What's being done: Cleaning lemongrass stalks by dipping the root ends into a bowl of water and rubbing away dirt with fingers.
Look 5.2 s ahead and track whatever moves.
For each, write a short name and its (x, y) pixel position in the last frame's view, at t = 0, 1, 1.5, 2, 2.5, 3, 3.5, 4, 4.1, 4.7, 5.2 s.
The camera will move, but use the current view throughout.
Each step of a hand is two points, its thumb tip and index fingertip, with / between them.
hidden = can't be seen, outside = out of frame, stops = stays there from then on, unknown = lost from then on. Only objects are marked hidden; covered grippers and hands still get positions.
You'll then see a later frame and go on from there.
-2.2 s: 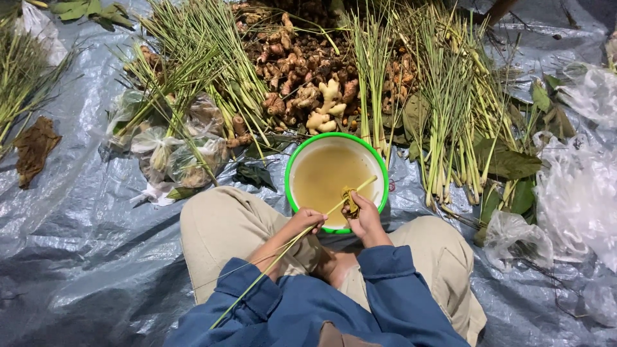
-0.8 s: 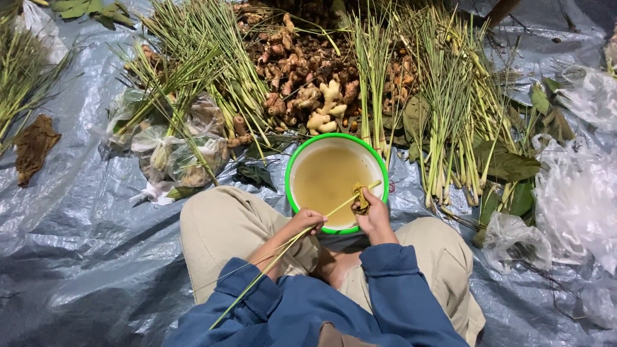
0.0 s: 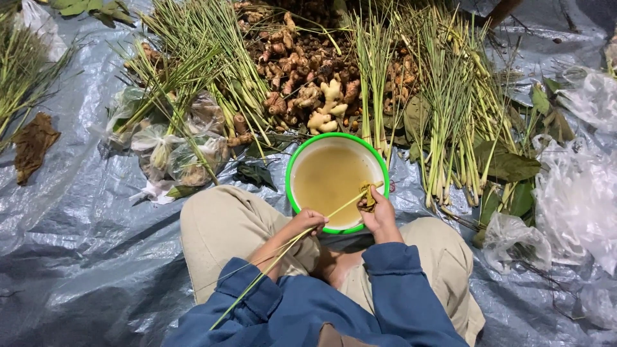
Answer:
long thin lemongrass stalk: (294, 241) (295, 242) (294, 242) (294, 241) (280, 191) (324, 135) (358, 116) (353, 115) (353, 115) (370, 116) (378, 116)
yellow scrubbing cloth: (367, 199) (374, 196) (377, 194) (381, 192) (372, 194) (345, 205) (355, 196) (361, 194) (362, 193) (387, 191) (395, 191)
left hand: (327, 219)/(318, 229) (328, 223)/(320, 231) (328, 222)/(319, 231) (327, 222)/(317, 231) (303, 186)/(309, 192) (335, 167)/(336, 162) (360, 148)/(357, 119) (370, 163)/(369, 133) (370, 163)/(365, 135) (381, 152)/(376, 131) (393, 153)/(379, 130)
right hand: (372, 183)/(369, 189) (382, 183)/(376, 186) (385, 182)/(379, 184) (391, 180)/(387, 182) (379, 182)/(376, 182) (345, 191)/(341, 200) (365, 184)/(356, 185) (372, 184)/(364, 185) (372, 183)/(364, 184) (381, 180)/(382, 177) (384, 182)/(391, 173)

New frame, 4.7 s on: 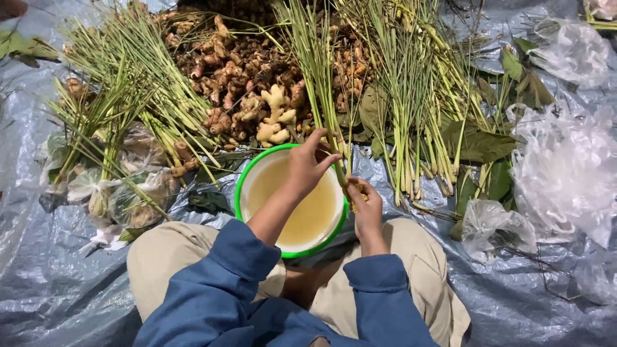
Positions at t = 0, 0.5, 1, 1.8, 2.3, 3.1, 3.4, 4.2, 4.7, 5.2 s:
long thin lemongrass stalk: (324, 118) (335, 112) (346, 102) (347, 103) (349, 110) (350, 109) (353, 113) (356, 113) (357, 120) (357, 120)
yellow scrubbing cloth: (357, 194) (365, 194) (365, 189) (367, 192) (367, 199) (421, 201) (407, 196) (385, 188) (403, 193) (407, 193)
left hand: (340, 156)/(331, 135) (353, 156)/(335, 133) (358, 159)/(347, 158) (361, 156)/(354, 160) (368, 159)/(364, 157) (353, 162)/(347, 149) (353, 164)/(347, 151) (344, 158)/(343, 140) (385, 188)/(393, 179) (397, 205)/(398, 198)
right hand: (349, 183)/(350, 179) (352, 185)/(358, 175) (356, 182)/(357, 172) (361, 183)/(361, 180) (383, 182)/(379, 182) (442, 196)/(458, 201) (426, 187)/(442, 188) (395, 177)/(405, 170) (417, 187)/(434, 186) (417, 188)/(439, 187)

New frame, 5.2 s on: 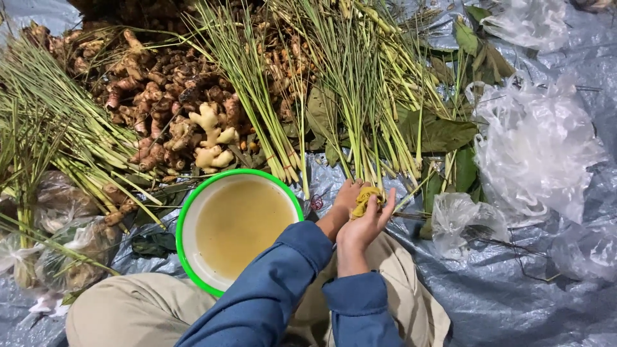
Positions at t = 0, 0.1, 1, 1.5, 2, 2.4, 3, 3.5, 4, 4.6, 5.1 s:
lemongrass stalk with thick pale base: hidden hidden (349, 122) (335, 153) (283, 191) (271, 188) (256, 182) (265, 185) (259, 187) (272, 188) (281, 185)
yellow scrubbing cloth: (366, 200) (366, 200) (363, 203) (363, 212) (316, 224) (268, 241) (270, 247) (267, 254) (268, 261) (271, 259) (277, 248)
left hand: (366, 201)/(366, 193) (365, 200)/(366, 192) (366, 196)/(367, 190) (334, 221)/(339, 193) (289, 266)/(285, 234) (275, 273)/(271, 251) (266, 259)/(269, 249) (270, 262)/(273, 255) (268, 256)/(271, 259) (272, 254)/(274, 259) (273, 257)/(279, 253)
right hand: (376, 194)/(399, 189) (375, 194)/(396, 187) (373, 196)/(389, 188) (351, 204)/(383, 197) (328, 222)/(326, 208) (270, 243)/(273, 217) (278, 239)/(274, 227) (274, 241)/(268, 233) (261, 254)/(258, 251) (264, 248)/(269, 256) (272, 236)/(272, 240)

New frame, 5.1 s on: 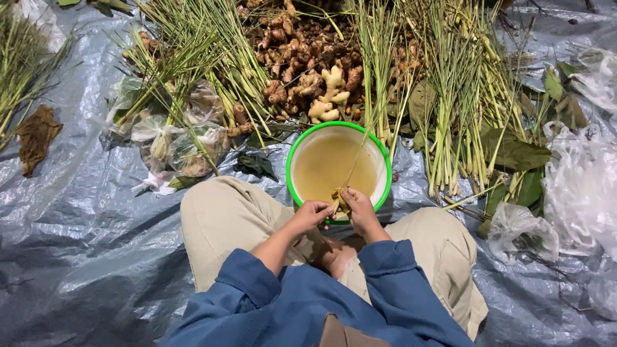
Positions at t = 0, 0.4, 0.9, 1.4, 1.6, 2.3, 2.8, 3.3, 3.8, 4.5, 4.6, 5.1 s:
lemongrass stalk with thick pale base: (361, 150) (366, 151) (370, 154) (375, 156) (376, 156) (381, 162) (379, 163) (363, 154) (341, 153) (352, 154) (352, 154) (363, 158)
yellow scrubbing cloth: (341, 200) (345, 200) (350, 197) (354, 195) (356, 193) (365, 191) (361, 191) (346, 196) (333, 206) (337, 208) (337, 207) (344, 204)
left hand: (332, 209)/(336, 209) (333, 210)/(336, 213) (335, 214)/(338, 216) (335, 215)/(336, 220) (336, 217)/(335, 223) (336, 221)/(338, 224) (334, 217)/(338, 218) (333, 213)/(336, 212) (332, 214)/(330, 212) (332, 218)/(331, 215) stops
right hand: (341, 189)/(338, 193) (349, 185)/(344, 191) (354, 185)/(349, 189) (360, 183)/(354, 186) (362, 183)/(355, 187) (372, 178)/(366, 181) (371, 177)/(363, 181) (353, 183)/(346, 188) (331, 198)/(332, 204) (334, 195)/(336, 206) (335, 195)/(337, 206) (342, 190)/(343, 201)

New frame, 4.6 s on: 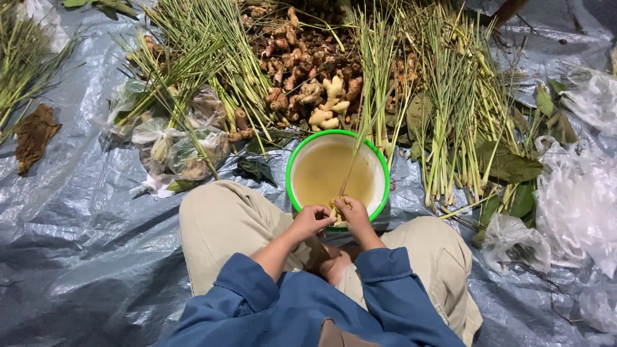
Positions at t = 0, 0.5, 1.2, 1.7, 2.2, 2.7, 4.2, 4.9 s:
lemongrass stalk with thick pale base: (353, 158) (363, 162) (370, 170) (346, 184) (345, 184) (347, 185) (356, 194) (342, 204)
yellow scrubbing cloth: (337, 210) (344, 207) (354, 200) (336, 207) (336, 208) (339, 208) (356, 204) (347, 208)
left hand: (333, 221)/(331, 218) (333, 224)/(332, 220) (334, 229)/(333, 226) (333, 215)/(333, 219) (333, 217)/(332, 224) stops
right hand: (335, 198)/(337, 209) (343, 193)/(344, 204) (355, 187)/(353, 195) (333, 200)/(334, 205) (331, 200)/(332, 207) (337, 199)/(337, 207) (358, 189)/(354, 193) (346, 193)/(344, 198)

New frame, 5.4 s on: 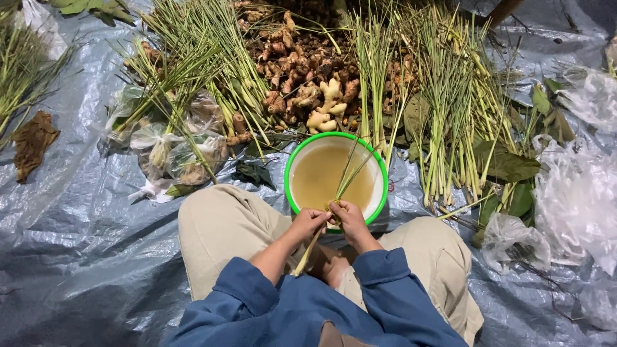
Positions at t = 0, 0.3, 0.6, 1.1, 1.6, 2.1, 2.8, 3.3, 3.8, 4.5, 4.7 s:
yellow scrubbing cloth: (335, 212) (336, 211) (338, 210) (342, 210) (345, 208) (349, 206) (357, 203) (360, 202) (362, 201) (367, 200) (369, 199)
right hand: (331, 202)/(332, 206) (336, 200)/(334, 204) (340, 198)/(338, 202) (342, 195)/(341, 200) (347, 194)/(344, 197) (352, 191)/(349, 196) (358, 187)/(356, 193) (362, 184)/(360, 192) (365, 184)/(362, 190) (372, 183)/(369, 188) (374, 182)/(370, 188)

